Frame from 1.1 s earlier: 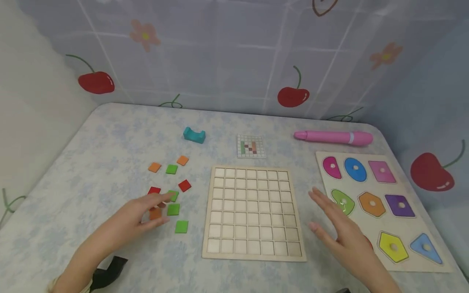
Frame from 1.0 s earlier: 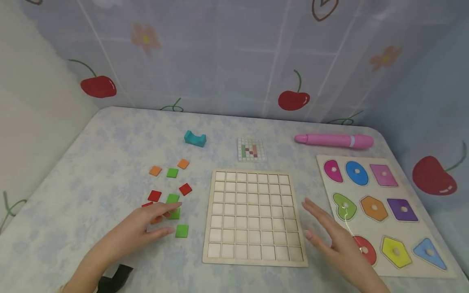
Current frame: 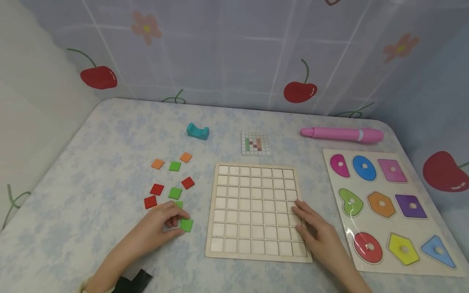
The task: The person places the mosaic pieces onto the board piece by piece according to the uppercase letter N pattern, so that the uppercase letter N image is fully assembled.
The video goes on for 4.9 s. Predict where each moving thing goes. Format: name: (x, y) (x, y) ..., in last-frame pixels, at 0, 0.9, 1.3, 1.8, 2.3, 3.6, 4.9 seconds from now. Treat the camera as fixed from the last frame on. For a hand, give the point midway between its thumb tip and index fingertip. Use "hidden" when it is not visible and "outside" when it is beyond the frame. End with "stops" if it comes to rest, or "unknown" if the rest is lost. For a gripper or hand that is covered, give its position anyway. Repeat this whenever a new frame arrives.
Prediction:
green square mosaic tile: (186, 225) (229, 220) (231, 228) stops
green square mosaic tile: (180, 204) (180, 204) (180, 204) (180, 204) (180, 204) (190, 195) (232, 216)
left hand: (189, 227) (230, 218) (234, 226) (232, 226) (177, 200) (191, 193) (233, 214)

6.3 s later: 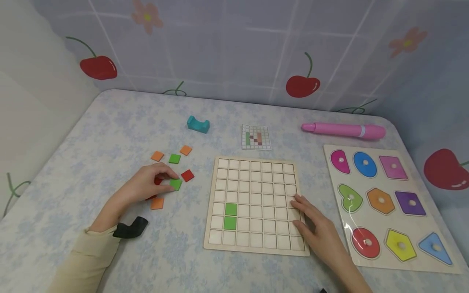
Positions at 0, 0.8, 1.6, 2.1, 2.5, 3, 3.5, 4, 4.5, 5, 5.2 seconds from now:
green square mosaic tile: (176, 184) (207, 182) (232, 197) stops
green square mosaic tile: (174, 159) (174, 159) (174, 159) (174, 159) (174, 159) (175, 159) (174, 162) (211, 166) (233, 181) stops
left hand: (177, 185) (208, 180) (234, 194) (227, 185) (177, 152) (175, 159) (173, 160) (209, 163) (235, 177) (234, 182) (234, 183)

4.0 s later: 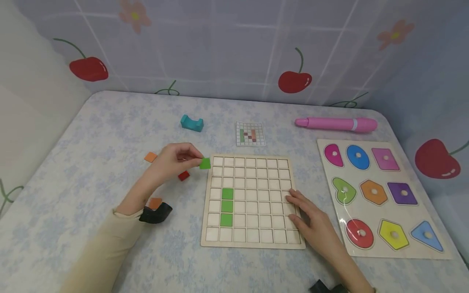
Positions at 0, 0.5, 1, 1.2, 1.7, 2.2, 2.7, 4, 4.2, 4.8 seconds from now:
green square mosaic tile: (205, 164) (229, 179) stops
red square mosaic tile: (144, 193) (144, 193) (144, 193) (144, 193) (144, 193) (144, 193) (144, 190) (267, 216) (266, 217) (266, 220)
left hand: (203, 161) (230, 175) (230, 180) (230, 180) (176, 169) (143, 188) (145, 191) (266, 214) (264, 215) (265, 218)

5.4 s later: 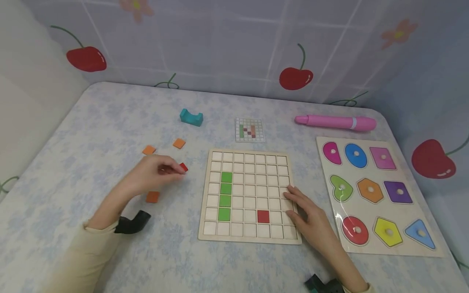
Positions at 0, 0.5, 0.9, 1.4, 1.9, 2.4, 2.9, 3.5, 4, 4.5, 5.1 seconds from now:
orange square mosaic tile: (152, 197) (152, 197) (152, 197) (194, 185) (258, 191) (262, 201) stops
left hand: (186, 179) (157, 195) (156, 198) (196, 182) (260, 187) (263, 197) (263, 199) (224, 171) (152, 167) (153, 175) (152, 169)

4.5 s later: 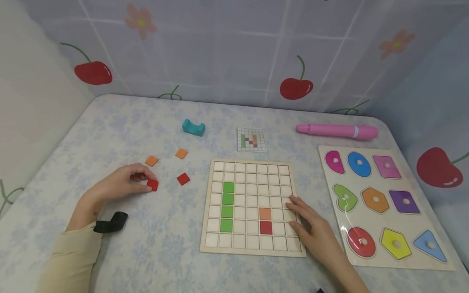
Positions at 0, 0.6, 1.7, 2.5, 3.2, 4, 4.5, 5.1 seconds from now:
red square mosaic tile: (152, 186) (152, 180) (264, 195) (264, 202) (265, 201) (252, 211) stops
left hand: (155, 184) (154, 178) (265, 192) (262, 198) (265, 198) (253, 207) (253, 210) (181, 170)

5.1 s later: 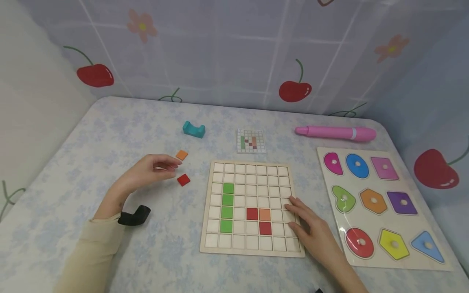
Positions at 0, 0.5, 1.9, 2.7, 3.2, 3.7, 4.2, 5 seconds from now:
red square mosaic tile: (183, 180) (183, 179) (239, 198) stops
orange square mosaic tile: (152, 162) (152, 162) (152, 162) (152, 162) (152, 162) (155, 164) (226, 172) (264, 202)
left hand: (181, 170) (186, 180) (242, 195) (221, 171) (155, 159) (161, 161) (227, 169) (265, 199)

